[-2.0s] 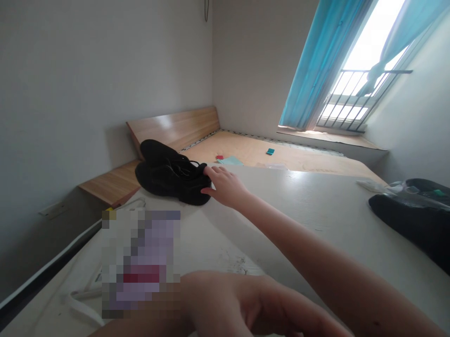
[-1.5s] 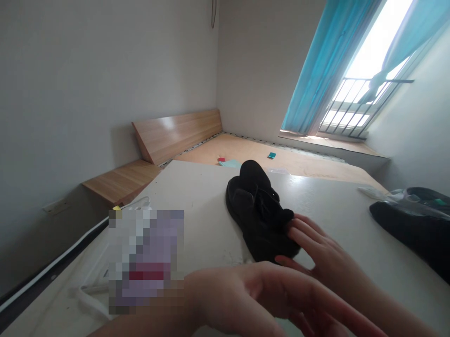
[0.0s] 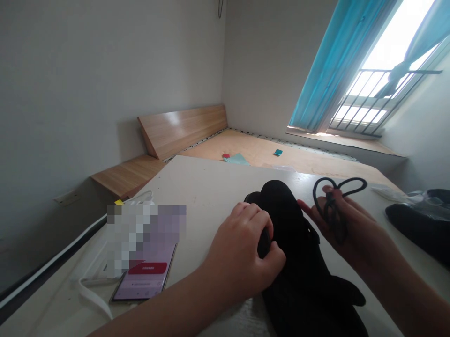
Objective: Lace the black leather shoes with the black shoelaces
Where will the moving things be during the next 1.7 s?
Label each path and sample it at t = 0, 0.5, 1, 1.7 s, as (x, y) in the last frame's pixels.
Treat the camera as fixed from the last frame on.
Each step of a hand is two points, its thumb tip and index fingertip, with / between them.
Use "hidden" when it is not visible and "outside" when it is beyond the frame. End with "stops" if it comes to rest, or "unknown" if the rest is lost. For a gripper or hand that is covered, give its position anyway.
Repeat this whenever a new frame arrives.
black leather shoe: (295, 290) (305, 299) (304, 294) (300, 282)
black shoelace: (336, 201) (317, 227) hidden hidden
left hand: (271, 244)/(268, 242) (270, 243)/(265, 242) (274, 231)/(268, 242) (276, 247)/(268, 232)
right hand: (327, 192)/(321, 195) (300, 213)/(293, 208) (291, 224)/(288, 222) (294, 220)/(300, 221)

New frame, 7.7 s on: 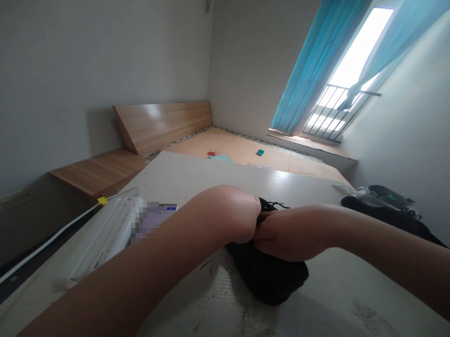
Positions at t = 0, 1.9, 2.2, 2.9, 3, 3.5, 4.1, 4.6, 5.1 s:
black leather shoe: (267, 270) hidden hidden (271, 257) stops
black shoelace: (274, 205) (265, 190) (265, 190) (284, 164) (284, 158) (236, 126) (291, 228) (303, 238) (305, 239)
right hand: (256, 246)/(261, 256) (273, 176)/(275, 194) (272, 185)/(264, 194) (298, 176)/(289, 182) (303, 174)/(295, 180) (344, 185)/(337, 185) (294, 186)/(292, 188) (278, 207)/(276, 216) (276, 222)/(269, 219)

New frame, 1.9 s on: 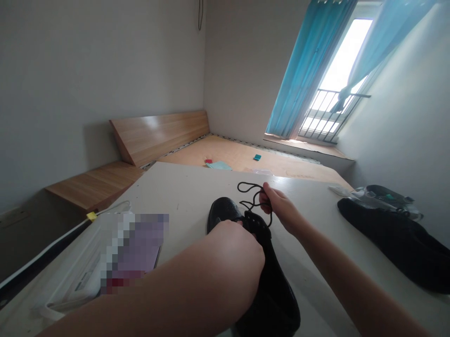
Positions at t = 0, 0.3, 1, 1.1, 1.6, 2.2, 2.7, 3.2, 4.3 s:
black shoelace: (255, 198) (253, 199) (269, 172) (269, 165) (228, 135) (282, 237) (292, 247) (294, 249) (295, 250)
right hand: (260, 184)/(264, 202) (258, 194)/(253, 203) (285, 183)/(277, 189) (291, 181)/(284, 187) (337, 188)/(330, 188) (283, 192)/(282, 195) (267, 216)/(266, 225) (265, 231)/(259, 228) (263, 225)/(263, 226)

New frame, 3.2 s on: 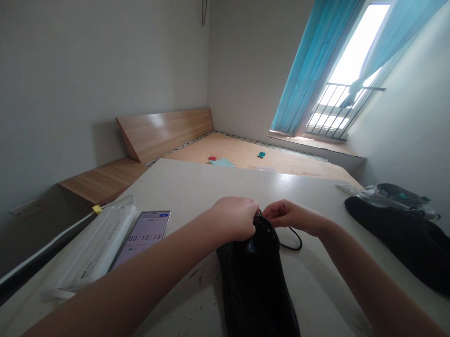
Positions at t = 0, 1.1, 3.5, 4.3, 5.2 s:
black shoelace: (295, 245) (296, 247) (277, 234) (290, 237) (286, 248)
left hand: (250, 227)/(255, 222) (254, 227)/(252, 227) (211, 97)/(234, 84) (229, 133)/(244, 127) unknown
right hand: (266, 227)/(260, 224) (264, 220)/(264, 222) (310, 140)/(297, 171) (235, 169)/(235, 184) (228, 196)/(237, 211)

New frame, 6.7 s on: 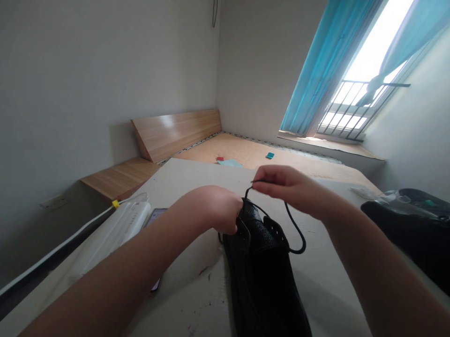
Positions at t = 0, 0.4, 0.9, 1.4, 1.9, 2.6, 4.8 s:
black shoelace: (295, 227) (306, 206) (292, 231) (291, 230) (287, 222) (285, 219) (300, 177)
left hand: (232, 228)/(229, 229) (251, 185)/(257, 186) (249, 193)/(251, 194) (249, 194)/(245, 196) (251, 183)/(244, 184) (250, 176)/(239, 187) (276, 181)/(277, 194)
right hand: (252, 189)/(255, 193) (405, 98)/(326, 144) (246, 188)/(247, 202) (247, 184)/(253, 205) (255, 175)/(258, 193) (254, 176)/(254, 191) (359, 148)/(325, 169)

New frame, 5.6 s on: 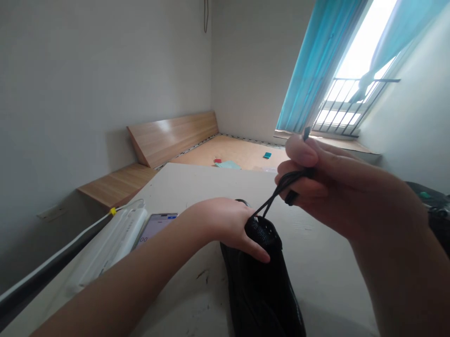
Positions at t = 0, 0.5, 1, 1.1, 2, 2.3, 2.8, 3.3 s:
black shoelace: (278, 190) hidden (271, 165) (276, 169) (251, 213) (246, 216) (257, 203) (256, 218)

